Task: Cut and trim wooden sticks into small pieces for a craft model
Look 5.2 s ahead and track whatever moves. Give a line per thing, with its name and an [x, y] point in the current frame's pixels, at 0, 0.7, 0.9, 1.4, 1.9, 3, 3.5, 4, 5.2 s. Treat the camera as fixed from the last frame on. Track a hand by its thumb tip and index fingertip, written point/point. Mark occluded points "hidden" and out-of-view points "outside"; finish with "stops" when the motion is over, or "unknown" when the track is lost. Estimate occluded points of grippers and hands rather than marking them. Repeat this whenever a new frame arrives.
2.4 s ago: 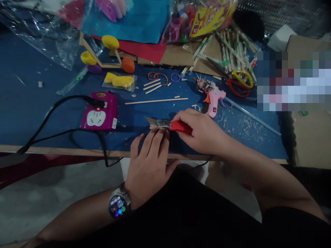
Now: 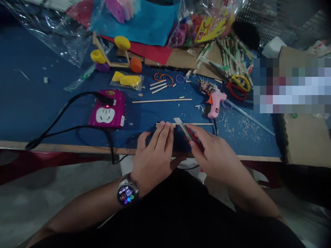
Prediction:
red utility knife: [191, 135] [186, 122] [183, 121] [185, 123] [182, 126] [203, 128] [199, 134] [180, 120] [188, 114]
left hand: [183, 152]/[176, 127] [182, 154]/[175, 128] [176, 151]/[167, 125] [157, 137]/[151, 120] [155, 130]/[156, 122] [182, 157]/[177, 132] [183, 155]/[177, 129] [183, 154]/[177, 129] [187, 157]/[176, 130]
right hand: [192, 142]/[185, 124] [184, 123]/[183, 122] [183, 123]/[183, 121] [181, 127]/[183, 124] [181, 128]/[183, 127] [201, 133]/[193, 119] [195, 139]/[189, 129] [179, 126]/[179, 129] [190, 116]/[177, 109]

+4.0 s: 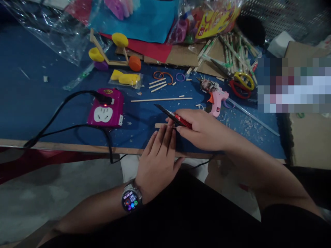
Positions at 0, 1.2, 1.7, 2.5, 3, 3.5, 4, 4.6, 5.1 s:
red utility knife: [179, 120] [188, 113] [206, 139] [207, 150] [192, 163] [189, 164] [185, 166] [183, 166] [179, 164]
left hand: [182, 155]/[177, 129] [186, 157]/[175, 130] [185, 156]/[176, 130] [184, 155]/[176, 129] [175, 153]/[175, 130] [174, 152]/[174, 137] [175, 151]/[174, 139] [175, 150]/[173, 140] [171, 149]/[172, 141]
right hand: [178, 126]/[178, 129] [190, 115]/[177, 108] [195, 132]/[180, 115] [182, 140]/[181, 138] [177, 145]/[176, 144] [176, 149]/[175, 148] [176, 150]/[175, 150] [175, 148]/[175, 151] [174, 143]/[173, 149]

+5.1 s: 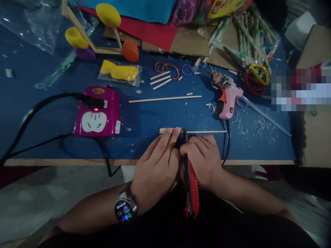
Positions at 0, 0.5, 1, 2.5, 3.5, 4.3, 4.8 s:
red utility knife: [190, 176] [193, 180] [191, 178] [207, 178] [195, 159] stops
left hand: [179, 158]/[179, 147] [178, 157]/[179, 146] [181, 158]/[179, 145] [182, 159]/[177, 155] [183, 160]/[179, 145] [184, 160]/[179, 146] [183, 159]/[179, 142]
right hand: [183, 152]/[182, 158] [183, 157]/[184, 162] [182, 151]/[182, 157] [187, 155]/[189, 157] [178, 143]/[180, 137] stops

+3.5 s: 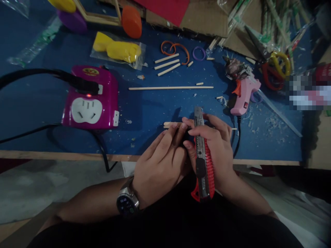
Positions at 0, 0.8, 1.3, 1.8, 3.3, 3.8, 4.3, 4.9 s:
red utility knife: [203, 158] [203, 158] [204, 161] hidden [213, 186] [213, 186] [209, 186] [209, 188]
left hand: [187, 158]/[184, 141] [189, 158]/[184, 143] [187, 157]/[185, 138] [192, 158]/[180, 156] [186, 154]/[181, 152] stops

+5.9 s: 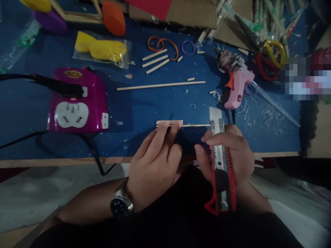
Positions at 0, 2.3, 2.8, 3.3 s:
red utility knife: [221, 165] hidden [277, 159] [311, 143]
long thin wooden stick: [194, 125] [195, 130] [200, 132] [191, 136]
left hand: [186, 157]/[176, 154] [180, 139]/[183, 135] [172, 142]/[176, 138] [161, 144]/[165, 144]

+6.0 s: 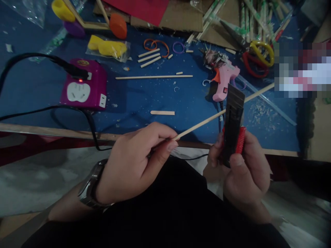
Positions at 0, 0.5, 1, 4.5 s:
red utility knife: [234, 130] [305, 121] [311, 121] hidden
long thin wooden stick: [212, 118] [217, 129] [218, 132] [215, 125]
left hand: [172, 139]/[176, 142] [181, 141]/[179, 144] [178, 142]/[178, 143] [175, 138]/[185, 138]
right hand: [229, 157]/[228, 125] [270, 124]/[295, 103] [286, 115]/[302, 94] unknown

